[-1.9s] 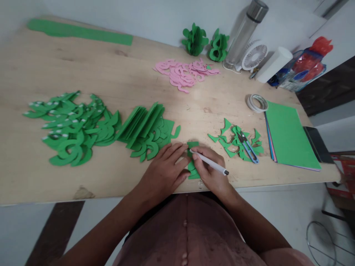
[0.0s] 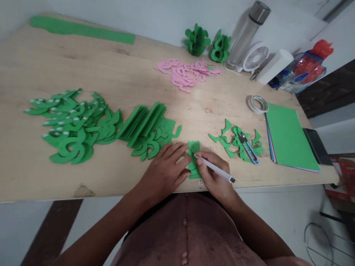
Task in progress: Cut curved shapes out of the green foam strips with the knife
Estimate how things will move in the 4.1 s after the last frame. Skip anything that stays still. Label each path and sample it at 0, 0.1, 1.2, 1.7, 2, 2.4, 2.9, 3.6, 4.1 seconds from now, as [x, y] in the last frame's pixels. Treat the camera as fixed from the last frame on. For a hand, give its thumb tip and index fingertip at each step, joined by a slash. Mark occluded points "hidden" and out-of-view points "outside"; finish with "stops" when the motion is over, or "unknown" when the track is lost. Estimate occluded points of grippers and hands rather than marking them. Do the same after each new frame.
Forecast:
white pen: [214, 168] [214, 168] [219, 163] [216, 155] stops
right hand: [199, 161]/[194, 157] [199, 161]/[194, 158] [202, 158]/[197, 155] [199, 153]/[197, 156] stops

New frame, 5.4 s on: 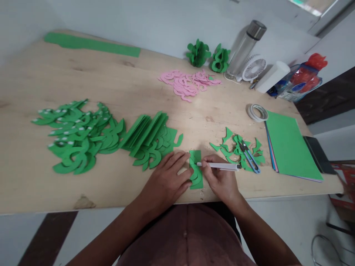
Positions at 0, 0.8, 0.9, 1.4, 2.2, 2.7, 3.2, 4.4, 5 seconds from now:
white pen: [219, 166] [215, 168] [215, 168] [214, 168] [216, 173] [222, 176] [215, 195] [215, 196] [221, 184]
right hand: [204, 163]/[200, 166] [201, 162]/[198, 165] [200, 163]/[197, 164] [199, 162]/[196, 163] [201, 166]/[197, 169] [205, 171]/[200, 166] [201, 181]/[194, 172] [200, 181]/[196, 173] [203, 178]/[199, 175]

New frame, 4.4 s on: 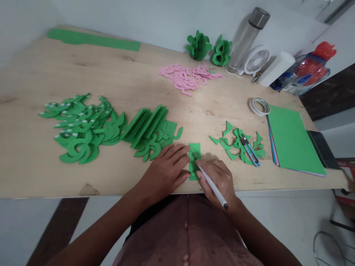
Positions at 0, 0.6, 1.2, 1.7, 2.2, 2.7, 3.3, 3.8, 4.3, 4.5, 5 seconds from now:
white pen: [212, 186] [219, 175] [214, 173] [215, 174] [214, 175] [216, 177] [218, 177] [218, 182] [216, 186] [221, 188] [214, 190]
right hand: [199, 172]/[194, 165] [201, 170]/[197, 167] [198, 167]/[195, 166] [198, 168]/[194, 166] [199, 168]/[194, 167] [201, 169]/[196, 168] [203, 169]/[198, 168] [203, 171]/[198, 171] [202, 174]/[198, 173] [206, 175]/[200, 168] [201, 175]/[196, 168]

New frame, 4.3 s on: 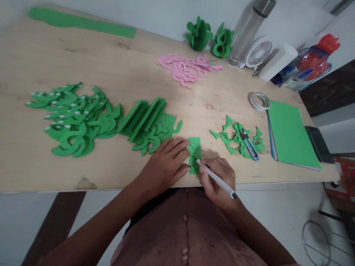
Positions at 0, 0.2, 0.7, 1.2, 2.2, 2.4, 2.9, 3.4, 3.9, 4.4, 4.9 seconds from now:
white pen: [217, 179] [222, 181] [215, 183] [224, 175] [217, 164] [217, 165] [217, 164] [216, 165] [218, 164] stops

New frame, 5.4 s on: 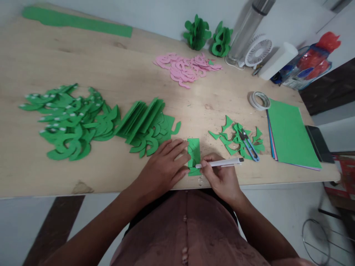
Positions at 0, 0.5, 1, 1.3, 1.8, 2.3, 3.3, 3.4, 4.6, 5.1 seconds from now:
right hand: [202, 163]/[200, 168] [203, 161]/[200, 165] [202, 159]/[199, 165] [201, 161]/[199, 167] [202, 160]/[201, 166] [202, 158]/[200, 163] [200, 158]/[198, 162] [199, 157]/[197, 161] [197, 158]/[193, 161] [206, 160]/[201, 158]

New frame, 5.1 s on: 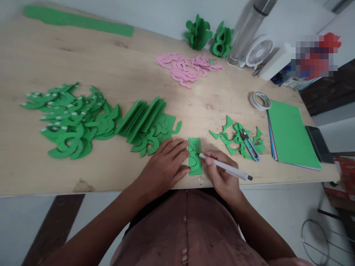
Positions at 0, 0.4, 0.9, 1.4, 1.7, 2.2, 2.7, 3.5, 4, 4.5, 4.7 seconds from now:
white pen: [225, 167] [214, 182] [217, 178] [224, 165] [221, 165] [220, 165] [218, 165] [215, 165] [221, 166] [217, 165] [218, 166]
right hand: [207, 160]/[201, 157] [201, 166]/[195, 158] [203, 167]/[196, 158] [205, 161]/[202, 161] [203, 160]/[200, 161] [203, 160]/[200, 161] [202, 160]/[198, 160] [198, 160]/[194, 160] [204, 161]/[201, 161] [200, 160]/[197, 160] [201, 161]/[197, 161]

